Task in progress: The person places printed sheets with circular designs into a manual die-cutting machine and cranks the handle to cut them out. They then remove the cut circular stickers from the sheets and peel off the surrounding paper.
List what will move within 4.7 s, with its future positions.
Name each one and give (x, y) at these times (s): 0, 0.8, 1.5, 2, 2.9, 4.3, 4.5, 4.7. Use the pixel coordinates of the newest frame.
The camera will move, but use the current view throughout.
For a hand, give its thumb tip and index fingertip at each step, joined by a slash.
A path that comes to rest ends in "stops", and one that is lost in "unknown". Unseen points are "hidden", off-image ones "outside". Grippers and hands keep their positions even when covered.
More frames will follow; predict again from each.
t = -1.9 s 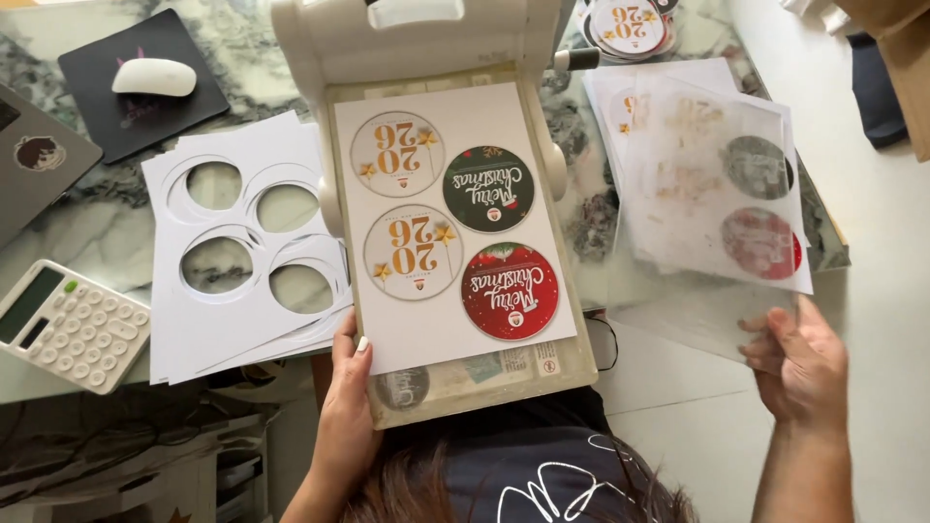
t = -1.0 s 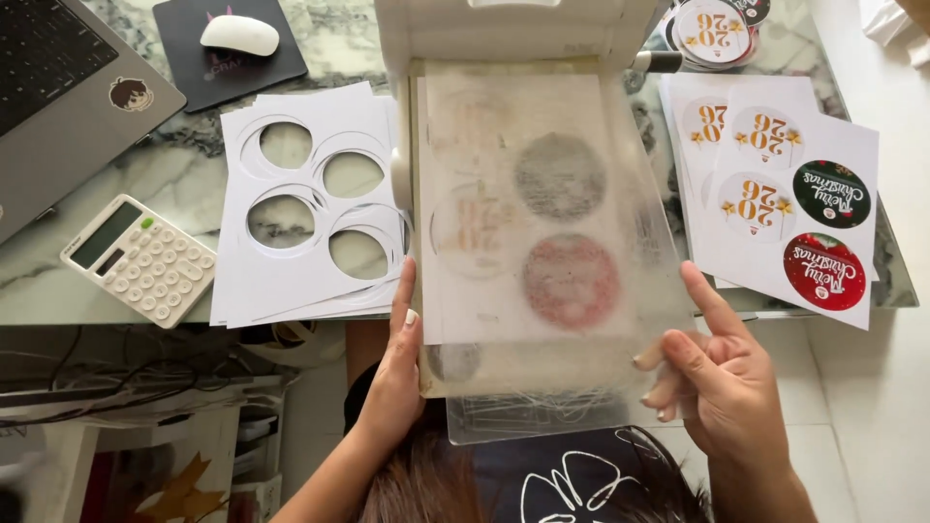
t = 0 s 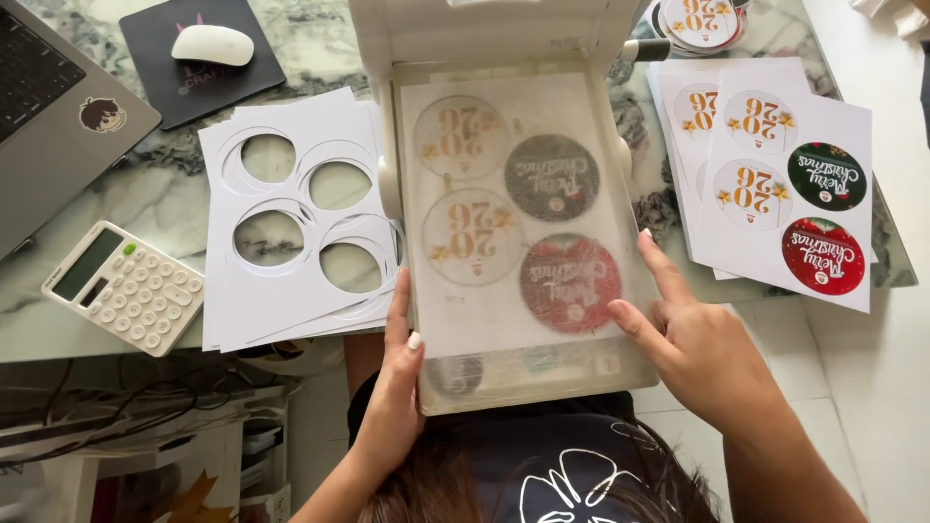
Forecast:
translucent plastic cutting plate: (516, 235) (514, 215) (513, 210) (526, 203) (507, 211) (509, 151) stops
printed sheet with four round designs and ring dies: (511, 214) (513, 194) (511, 190) (521, 181) (505, 185) (506, 130) (497, 135) (499, 123)
yellowed die-cutting base plate: (514, 235) (515, 218) (514, 215) (527, 207) (507, 213) (509, 155) stops
die-cutting machine crank handle: (647, 49) (647, 49) (647, 49) (653, 59) (677, 46) (699, 39) outside (640, 56)
left hand: (416, 337)/(404, 272) (431, 321)/(406, 254) (571, 350)/(621, 305) (593, 321)/(612, 297) (598, 294)/(566, 263) (576, 253)/(593, 225) (576, 314)/(592, 228) (552, 86)/(545, 7)
right hand: (617, 309)/(643, 234) (615, 293)/(633, 225) (608, 282)/(624, 211) (624, 99)/(641, 66) (666, 71)/(678, 69) (679, 55)/(690, 65) outside (645, 64)/(638, 48)

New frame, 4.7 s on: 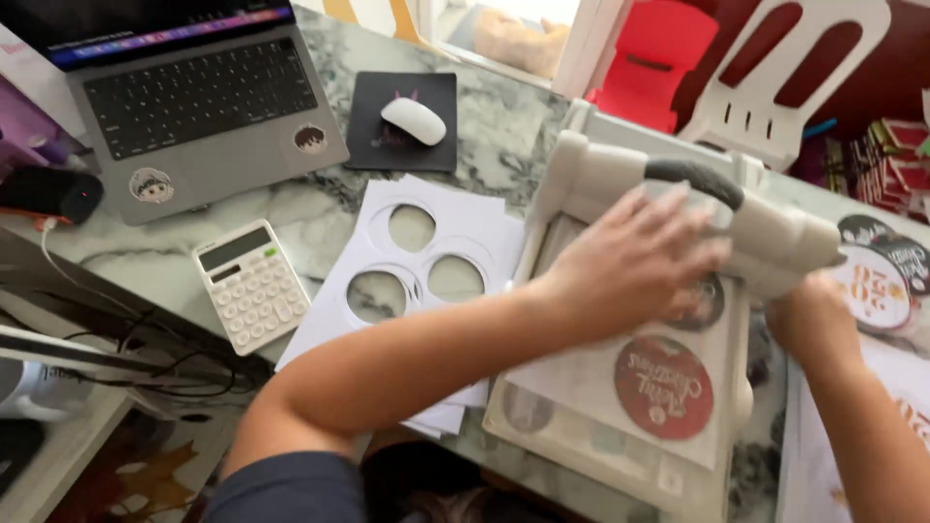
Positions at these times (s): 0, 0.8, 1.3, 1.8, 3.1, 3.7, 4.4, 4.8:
translucent plastic cutting plate: (625, 341) (634, 319) (639, 305) (631, 296) (628, 252) (630, 238) (629, 228) (651, 208)
printed sheet with four round designs and ring dies: (635, 312) (639, 302) (646, 291) (631, 288) (630, 245) (635, 233) (630, 224) (651, 208)
yellowed die-cutting base plate: (625, 346) (632, 324) (638, 310) (629, 302) (626, 259) (630, 245) (626, 236) (648, 216)
die-cutting machine crank handle: (792, 302) (897, 339) (808, 346) (787, 308) (798, 315) (800, 312) (825, 214) outside
left hand: (704, 310)/(729, 245) (716, 210)/(675, 176) (720, 210)/(674, 172) (720, 207)/(674, 172) (717, 207)/(676, 168) (718, 206)/(683, 163) (711, 207)/(674, 170) (714, 204)/(681, 162)
right hand: (789, 301)/(786, 281) (876, 351)/(883, 349) (790, 367)/(813, 364) (774, 327)/(783, 328) (769, 325)/(790, 335) (774, 318)/(785, 333) (805, 248)/(806, 233) (924, 254)/outside

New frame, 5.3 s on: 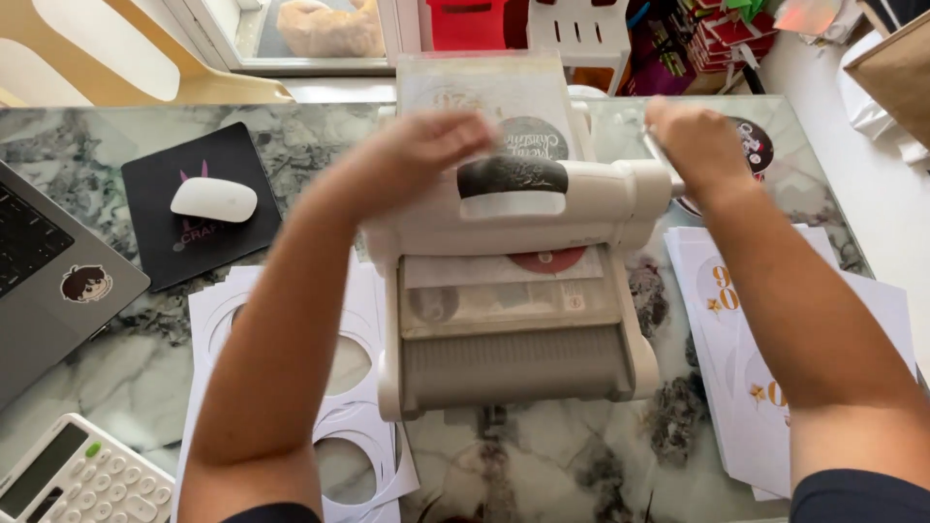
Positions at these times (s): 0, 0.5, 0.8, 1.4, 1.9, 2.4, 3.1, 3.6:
translucent plastic cutting plate: (494, 189) (493, 180) (497, 169) (493, 159) (495, 147) (491, 137) (489, 125) (490, 118)
printed sheet with four round designs and ring dies: (494, 186) (493, 173) (496, 167) (492, 156) (492, 147) (491, 137) (488, 125) (489, 115)
yellowed die-cutting base plate: (496, 196) (494, 187) (497, 178) (493, 166) (495, 155) (491, 144) (489, 133) (490, 126)
die-cutting machine crank handle: (661, 128) (750, 113) (667, 250) (656, 164) (772, 150) (671, 268) (705, 279) (672, 234)
left hand: (483, 141)/(496, 159) (422, 106)/(399, 104) (440, 100)/(425, 109) (426, 90)/(426, 101) (429, 94)/(426, 104) (424, 77)/(420, 111) (417, 80)/(421, 97) (424, 86)/(402, 120)
right hand: (658, 136)/(661, 134) (749, 101)/(753, 94) (649, 263)/(670, 249) (642, 185)/(652, 177) (759, 141)/(766, 147) (647, 266)/(676, 272) (700, 307)/(697, 286) (652, 237)/(641, 226)

